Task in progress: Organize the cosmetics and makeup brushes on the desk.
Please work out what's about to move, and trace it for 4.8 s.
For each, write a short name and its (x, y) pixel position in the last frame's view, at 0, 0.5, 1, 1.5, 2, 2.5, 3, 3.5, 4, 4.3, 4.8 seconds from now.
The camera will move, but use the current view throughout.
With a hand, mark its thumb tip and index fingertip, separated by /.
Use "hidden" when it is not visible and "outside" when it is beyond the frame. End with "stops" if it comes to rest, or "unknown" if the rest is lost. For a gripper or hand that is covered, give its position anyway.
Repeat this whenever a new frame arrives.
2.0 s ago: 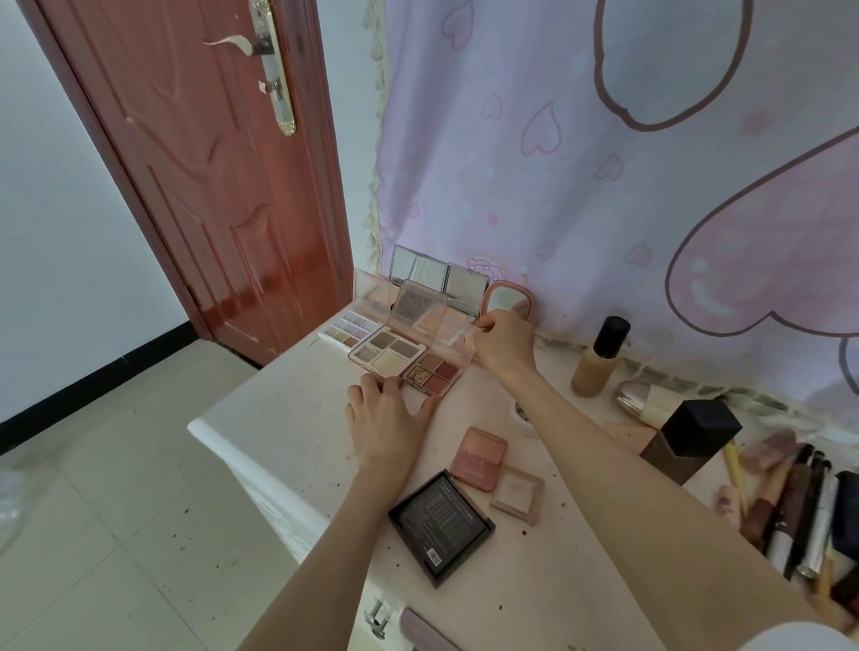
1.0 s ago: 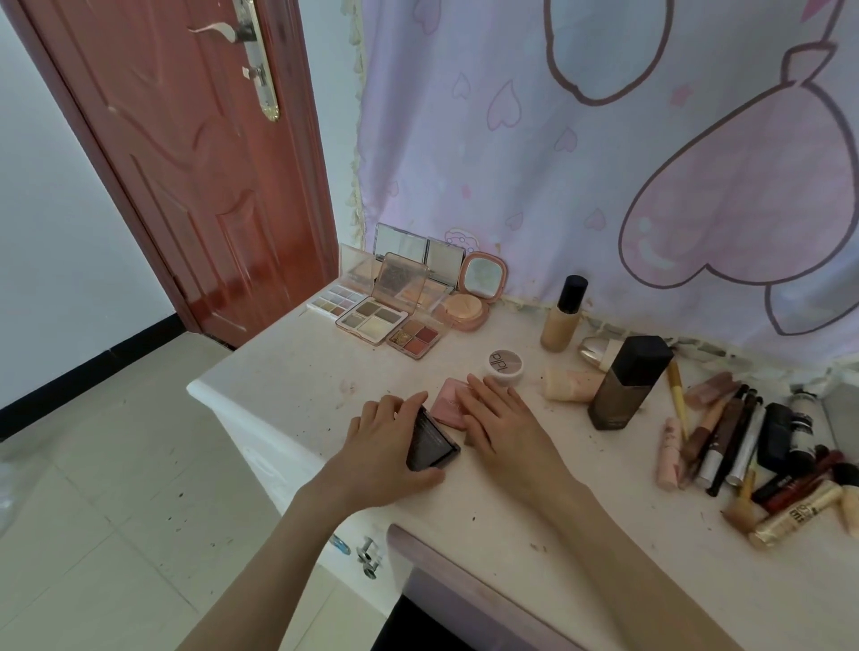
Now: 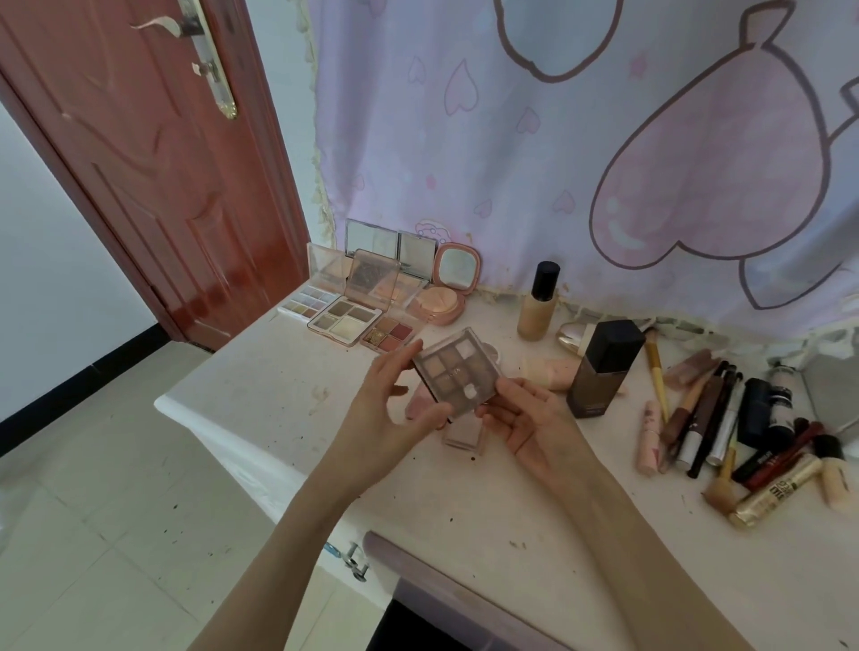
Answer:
black nine-pan eyeshadow palette: (458, 373) (461, 382) (479, 383) (468, 400) (412, 409) (369, 365) (260, 375) (269, 337) stops
left hand: (451, 401)/(424, 336) (487, 426)/(457, 331) (487, 420)/(482, 335) (420, 334)/(439, 316) (406, 299)/(422, 284) (393, 389)/(331, 333) (275, 392)/(224, 354) (279, 352)/(238, 327) (277, 349)/(229, 320) (272, 369)/(223, 340) (350, 403)/(343, 366)
right hand: (494, 382)/(489, 385) (495, 365)/(444, 373) (503, 362)/(452, 357) (489, 376)/(431, 389) (439, 349)/(421, 351) (402, 325)/(390, 325) (337, 379)/(326, 376) (302, 433)/(301, 389) (300, 434)/(300, 388) (314, 417)/(307, 392) (417, 421)/(429, 365)

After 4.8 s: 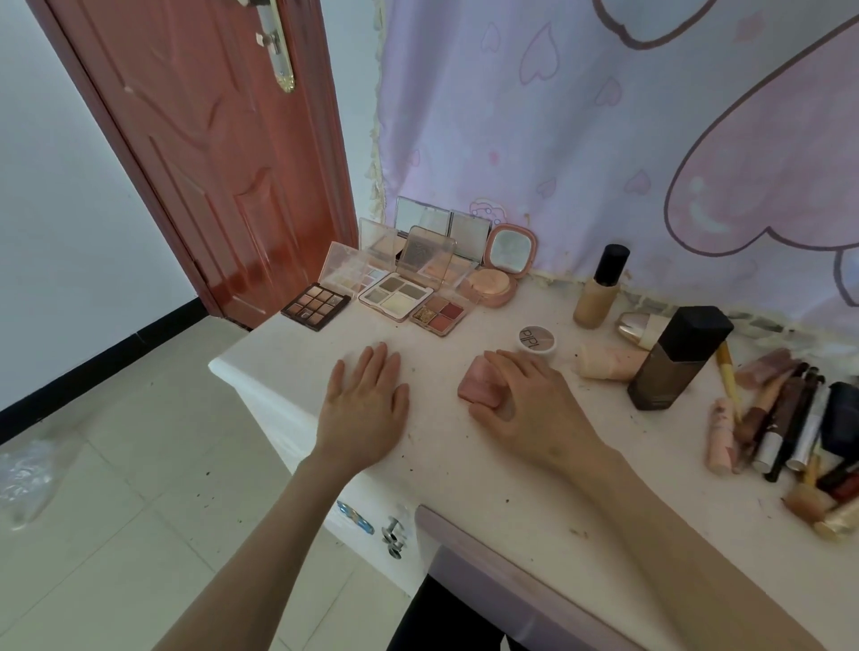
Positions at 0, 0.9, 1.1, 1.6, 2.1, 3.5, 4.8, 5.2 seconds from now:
pink blush compact: (482, 381) (522, 361) (519, 362) (517, 368) (503, 375) (446, 358) (337, 325) (341, 325)
left hand: (401, 378)/(394, 341) (495, 363)/(502, 349) (494, 366)/(506, 347) (492, 366)/(508, 352) (456, 339)/(483, 341) (472, 374)/(420, 309) (338, 333)/(300, 310) (374, 363)/(365, 334)
right hand: (470, 401)/(483, 345) (517, 356)/(530, 323) (514, 361)/(519, 331) (509, 366)/(520, 334) (500, 375)/(507, 327) (482, 319)/(478, 322) (378, 322)/(368, 310) (436, 336)/(427, 318)

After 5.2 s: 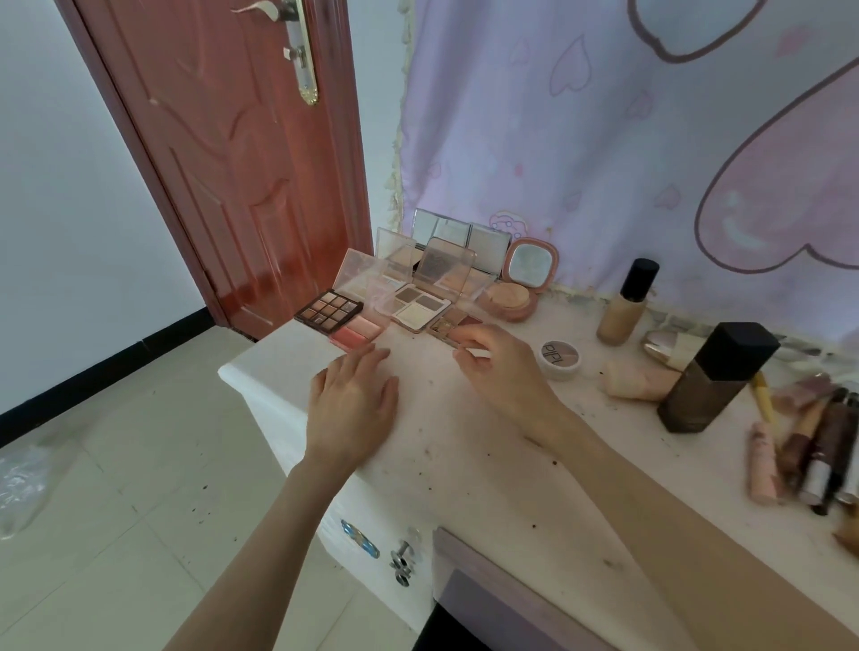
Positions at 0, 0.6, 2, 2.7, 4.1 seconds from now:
small clear square highlighter compact: (548, 428) (553, 425) (561, 430) (566, 422) (385, 356)
left hand: (390, 374)/(382, 344) (540, 426)/(539, 394) (565, 457)/(556, 388) (558, 441)/(558, 384) (393, 365)/(362, 340)
right hand: (457, 347)/(447, 328) (544, 450)/(555, 397) (568, 419)/(538, 400) (578, 407)/(540, 400) (422, 343)/(412, 334)

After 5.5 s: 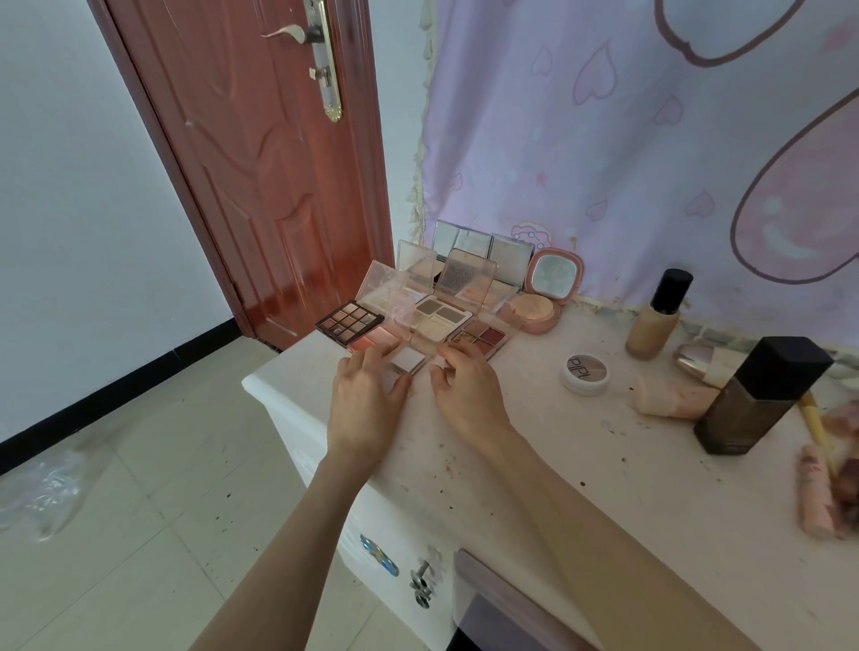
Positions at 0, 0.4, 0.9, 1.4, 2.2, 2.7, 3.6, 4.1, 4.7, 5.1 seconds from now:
round white concealer pot: (584, 375) (565, 380) (542, 387) (550, 385) (543, 397) (542, 394) (542, 388) (478, 401) (459, 377) (452, 363)
round lid with black lettering: (585, 368) (565, 374) (539, 381) (542, 384) (531, 394) (527, 392) (493, 362) (432, 387) (394, 376) (413, 393)
left hand: (404, 371)/(389, 345) (482, 411)/(484, 382) (513, 393)/(519, 350) (517, 397)/(529, 384) (549, 418)/(541, 354) (546, 402)/(539, 358) (512, 379)/(498, 327) (449, 406)/(419, 363) (412, 397)/(379, 365) (429, 409)/(392, 377)
right hand: (436, 365)/(434, 345) (551, 367)/(551, 343) (530, 388)/(534, 354) (557, 355)/(547, 366) (552, 375)/(515, 388) (537, 381)/(518, 382) (559, 374)/(526, 373) (491, 402)/(495, 366) (459, 389)/(461, 345) (459, 377)/(458, 327)

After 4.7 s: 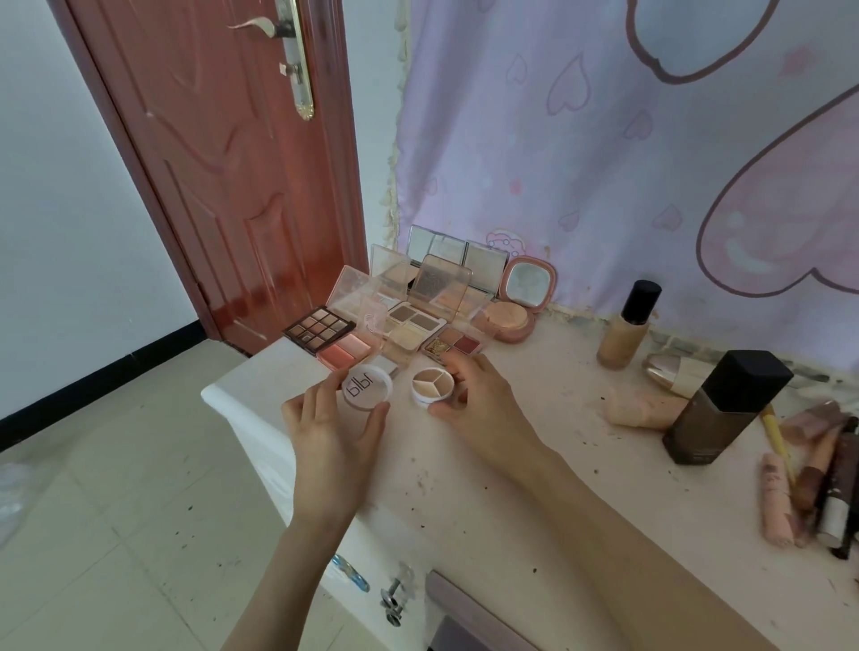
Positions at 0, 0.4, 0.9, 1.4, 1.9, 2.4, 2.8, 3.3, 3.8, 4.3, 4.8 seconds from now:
round white concealer pot: (432, 387) (425, 372) stops
round lid with black lettering: (365, 387) (385, 403) (395, 398) stops
dark square foundation bottle: (707, 427) (707, 427) (707, 427) (707, 427) (707, 427) (781, 415) (744, 461) (757, 465) (737, 450) (693, 350) (601, 282)
square black cap: (746, 381) (746, 381) (746, 381) (746, 381) (746, 381) (756, 356) (723, 378) (725, 379) (705, 365) (548, 322) (552, 328)
left hand: (384, 408)/(349, 375) (402, 420)/(363, 387) (406, 408)/(362, 375) (496, 463)/(493, 410) (604, 426)/(590, 375) (752, 315)/(761, 290) (738, 364)/(745, 346) (730, 366)/(745, 349) (699, 342)/(722, 332) (546, 326)/(543, 308) (548, 336)/(533, 316)
right hand: (432, 400)/(434, 354) (432, 387)/(432, 335) (443, 383)/(440, 333) (515, 465)/(508, 420) (695, 432)/(759, 397) (717, 402)/(742, 395) (722, 398)/(679, 401) (706, 392)/(703, 397) (673, 399)/(680, 400) (648, 332)/(657, 322) (580, 278)/(608, 270)

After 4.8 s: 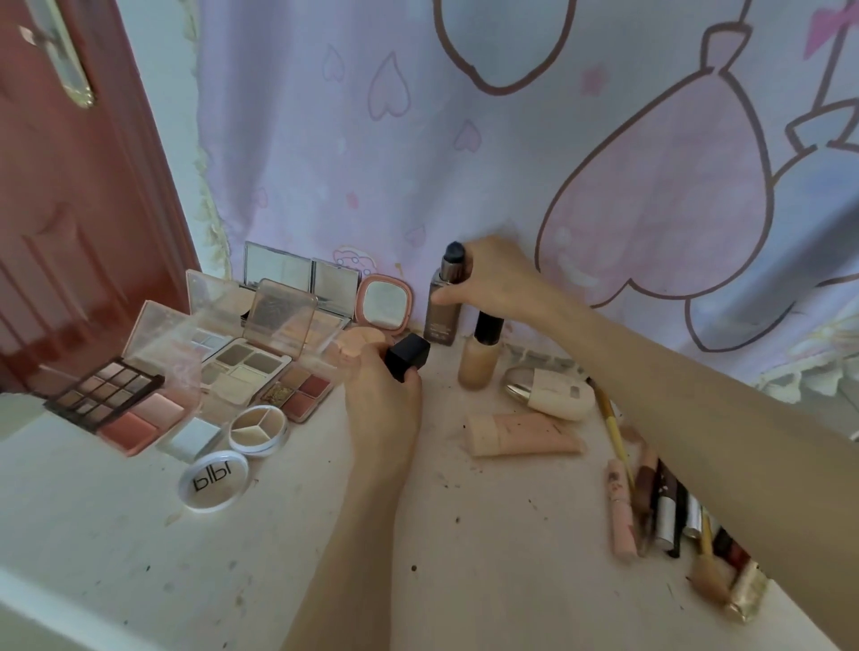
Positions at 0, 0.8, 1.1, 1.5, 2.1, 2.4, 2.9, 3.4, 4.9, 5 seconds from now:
dark square foundation bottle: (444, 309) (482, 347) (470, 335) (464, 334) (518, 315) stops
square black cap: (408, 356) (433, 355) (434, 343) (430, 343) (430, 342) hidden hidden hidden hidden hidden
beige foundation bottle: (478, 361) (478, 361) (478, 361) (478, 361) (496, 370) (551, 411) (539, 426) (537, 440) (517, 435) (515, 436)
round black bottle cap: (489, 326) (489, 326) (489, 326) (489, 326) (517, 329) (542, 341) (527, 363) (519, 377) (507, 352) (505, 351)
left hand: (405, 365)/(388, 343) (438, 363)/(416, 355) (440, 354)/(414, 341) (426, 354)/(407, 320) (448, 320)/(452, 303) (497, 318)/(521, 306) (508, 347)/(518, 326) (526, 367)/(519, 319) (490, 345)/(495, 301) (488, 341)/(493, 298)
right hand: (429, 300)/(455, 290) (468, 342)/(486, 325) (465, 335)/(482, 315) (450, 317)/(468, 308) (483, 364)/(496, 350) (538, 381)/(506, 389) (493, 418)/(505, 421) (497, 431)/(496, 433) (485, 425)/(495, 417) (482, 427)/(496, 421)

